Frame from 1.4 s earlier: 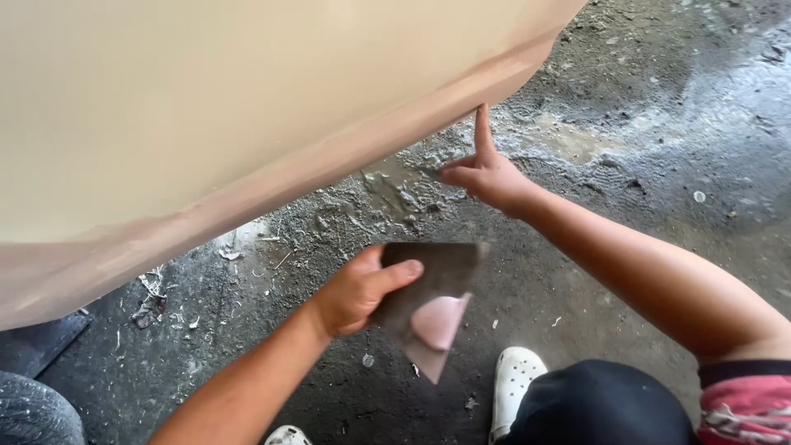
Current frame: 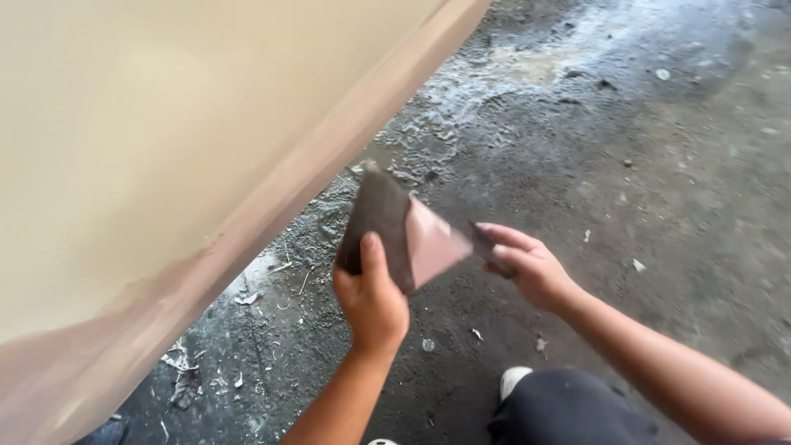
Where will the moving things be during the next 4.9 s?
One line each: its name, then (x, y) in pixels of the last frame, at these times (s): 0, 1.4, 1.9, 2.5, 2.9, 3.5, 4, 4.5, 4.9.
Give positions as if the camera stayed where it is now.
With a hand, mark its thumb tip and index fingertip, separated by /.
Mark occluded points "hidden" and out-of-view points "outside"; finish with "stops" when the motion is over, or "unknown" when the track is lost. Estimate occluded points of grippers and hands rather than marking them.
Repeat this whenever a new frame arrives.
large metal putty plate with pink filler: (398, 237) (379, 297) (340, 343) (336, 341) (311, 346) (304, 340) (307, 343) (308, 335) (275, 328)
small metal putty spreader: (491, 250) (437, 115) (464, 161) (401, 183) (368, 167) (383, 167) (376, 160) (375, 151) (334, 361)
left hand: (372, 240)/(386, 226) (352, 290)/(356, 275) (309, 337)/(319, 315) (301, 332)/(318, 305) (278, 338)/(295, 313) (269, 334)/(286, 307) (271, 336)/(287, 309) (275, 333)/(290, 306) (256, 334)/(267, 304)
right hand: (488, 258)/(474, 234) (432, 150)/(428, 119) (476, 150)/(452, 139) (411, 178)/(407, 166) (383, 158)/(374, 156) (398, 161)/(393, 155) (387, 150)/(379, 145) (388, 133)/(380, 126) (378, 407)/(343, 366)

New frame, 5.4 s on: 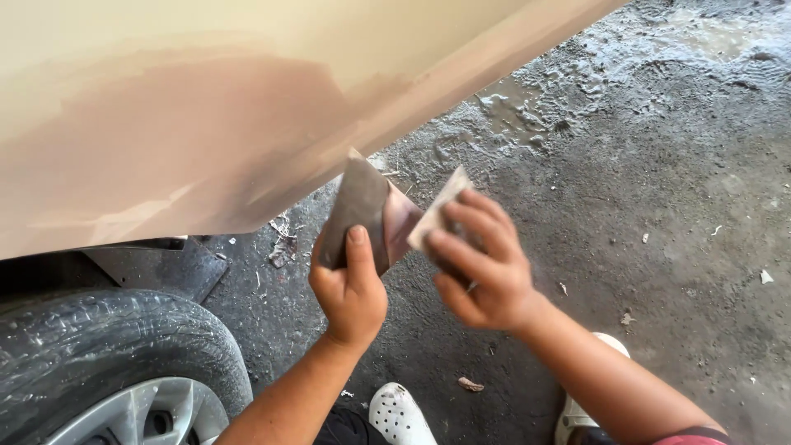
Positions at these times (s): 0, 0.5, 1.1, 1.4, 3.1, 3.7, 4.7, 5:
large metal putty plate with pink filler: (368, 216) (292, 272) (353, 311) (355, 306) (281, 394) (399, 283) (397, 300) (395, 305)
small metal putty spreader: (445, 222) (414, 211) (397, 182) (393, 189) (295, 312) (404, 217) (445, 121) (450, 133)
left hand: (359, 231)/(367, 216) (262, 277)/(268, 252) (325, 301)/(342, 281) (332, 295)/(349, 277) (255, 406)/(264, 374) (376, 277)/(398, 260) (378, 283)/(402, 270) (379, 288)/(404, 274)
right hand: (443, 270)/(435, 232) (439, 198)/(412, 180) (430, 161)/(399, 153) (427, 169)/(394, 163) (389, 188)/(435, 159) (484, 213)/(417, 204) (461, 109)/(449, 97) (471, 134)/(455, 111)

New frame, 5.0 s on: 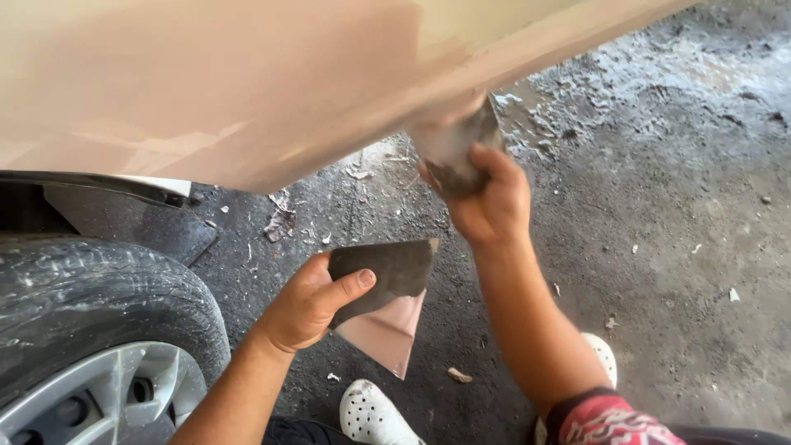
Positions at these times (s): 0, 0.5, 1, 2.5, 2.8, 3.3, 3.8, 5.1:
large metal putty plate with pink filler: (384, 297) (379, 355) (339, 364) (339, 356) (247, 259) (168, 265) (154, 279) (204, 270)
small metal putty spreader: (455, 145) (348, 161) (314, 169) (356, 117) (329, 205) (375, 184) (331, 141) (403, 160)
left hand: (372, 278)/(396, 269) (358, 330)/(385, 321) (315, 347)/(345, 336) (310, 331)/(345, 315) (218, 257)/(234, 224) (122, 289)/(134, 250) (106, 303)/(118, 272) (160, 285)/(173, 256)
right hand: (476, 148)/(462, 125) (397, 138)/(352, 124) (359, 152)/(322, 131) (400, 98)/(368, 99) (389, 227)/(348, 173) (361, 217)/(353, 178) (308, 169)/(303, 131) (393, 183)/(386, 146)

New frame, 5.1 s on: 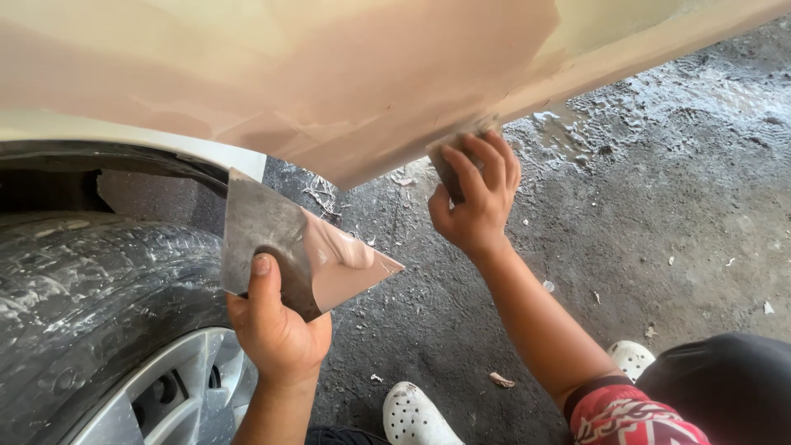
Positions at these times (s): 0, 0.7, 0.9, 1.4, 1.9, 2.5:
large metal putty plate with pink filler: (297, 250) (358, 224) (371, 208) (446, 199) (440, 252) (456, 255)
small metal putty spreader: (462, 158) (455, 238) (491, 207) (560, 159) (660, 169) (636, 92)
left hand: (261, 260)/(268, 236) (330, 226)/(339, 207) (353, 220)/(360, 204) (432, 208)/(430, 196) (431, 236)/(428, 224) (449, 239)/(440, 232)
right hand: (449, 180)/(449, 145) (474, 279)/(443, 239) (484, 256)/(466, 217) (585, 162)/(560, 137) (690, 162)/(659, 150) (668, 80)/(639, 64)

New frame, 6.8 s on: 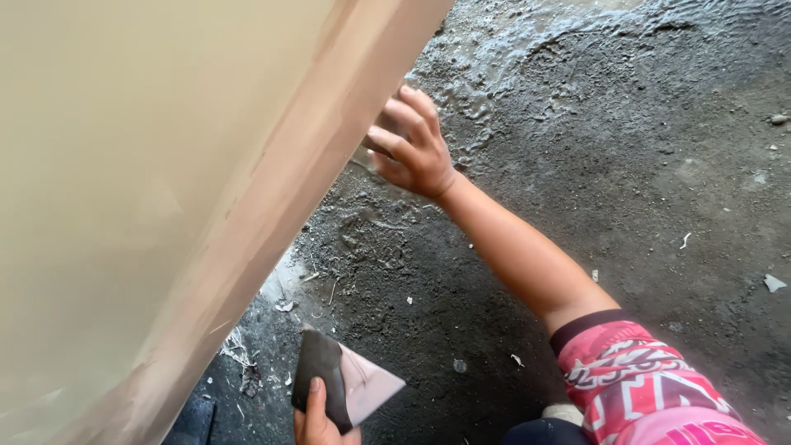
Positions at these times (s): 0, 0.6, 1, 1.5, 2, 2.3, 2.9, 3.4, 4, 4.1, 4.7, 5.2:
large metal putty plate with pink filler: (341, 381) (315, 313) (264, 389) (268, 408) (275, 398) (275, 400) (273, 395) (238, 405) (336, 407) stops
small metal putty spreader: (386, 126) (369, 302) (376, 182) (360, 149) (342, 172) (342, 170) (331, 202) (328, 370) (367, 212) (368, 216) (358, 175) (360, 187)
left hand: (312, 378)/(313, 352) (305, 338)/(307, 311) (242, 411)/(226, 382) (252, 422)/(244, 399) (254, 415)/(250, 393) (255, 414)/(251, 394) (252, 413)/(249, 393) (225, 441)/(221, 400) (309, 411)/(328, 395) (309, 409)/(329, 393) (311, 407)/(324, 382) (314, 406)/(327, 383)
right hand: (374, 152)/(380, 136) (379, 340)/(352, 317) (372, 210)/(361, 193) (350, 173)/(346, 158) (329, 198)/(325, 181) (336, 193)/(326, 177) (334, 228)/(321, 206) (353, 406)/(317, 390) (368, 244)/(360, 219) (369, 242)/(357, 218) (353, 197)/(343, 186) (355, 206)/(350, 196)

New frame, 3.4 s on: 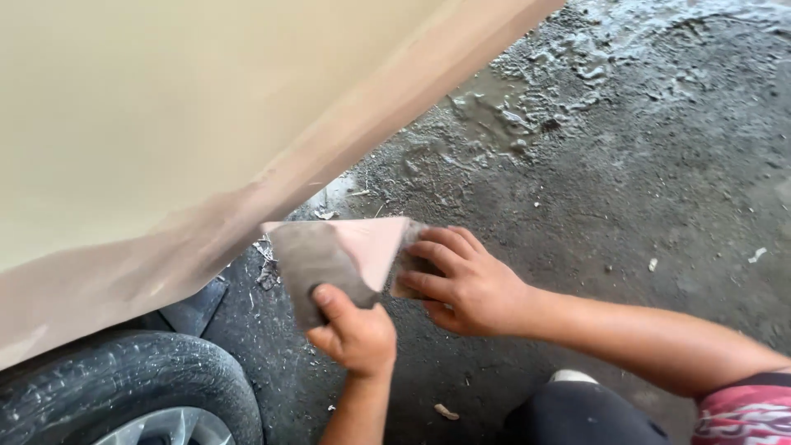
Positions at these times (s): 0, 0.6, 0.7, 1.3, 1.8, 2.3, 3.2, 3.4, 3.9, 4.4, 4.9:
large metal putty plate with pink filler: (336, 262) (385, 314) (380, 318) (371, 325) (375, 324) (378, 329) (379, 332) (338, 305) (292, 296) (292, 324) (301, 326)
small metal putty spreader: (415, 262) (483, 126) (486, 128) (495, 80) (487, 97) (471, 107) (440, 119) (436, 149) (349, 297) (425, 141) (416, 126)
left hand: (323, 289)/(318, 255) (360, 310)/(378, 303) (357, 310)/(375, 303) (350, 314)/(363, 297) (354, 313)/(366, 299) (355, 316)/(368, 304) (352, 320)/(366, 304) (317, 318)/(327, 294) (269, 327)/(283, 298) (264, 339)/(272, 309) (272, 338)/(286, 312)
right hand: (429, 303)/(404, 275) (475, 157)/(468, 133) (476, 156)/(472, 128) (472, 108)/(484, 84) (468, 119)/(479, 100) (450, 126)/(454, 112) (417, 137)/(424, 132) (420, 175)/(427, 149) (346, 334)/(331, 303) (408, 167)/(416, 147) (403, 145)/(405, 128)

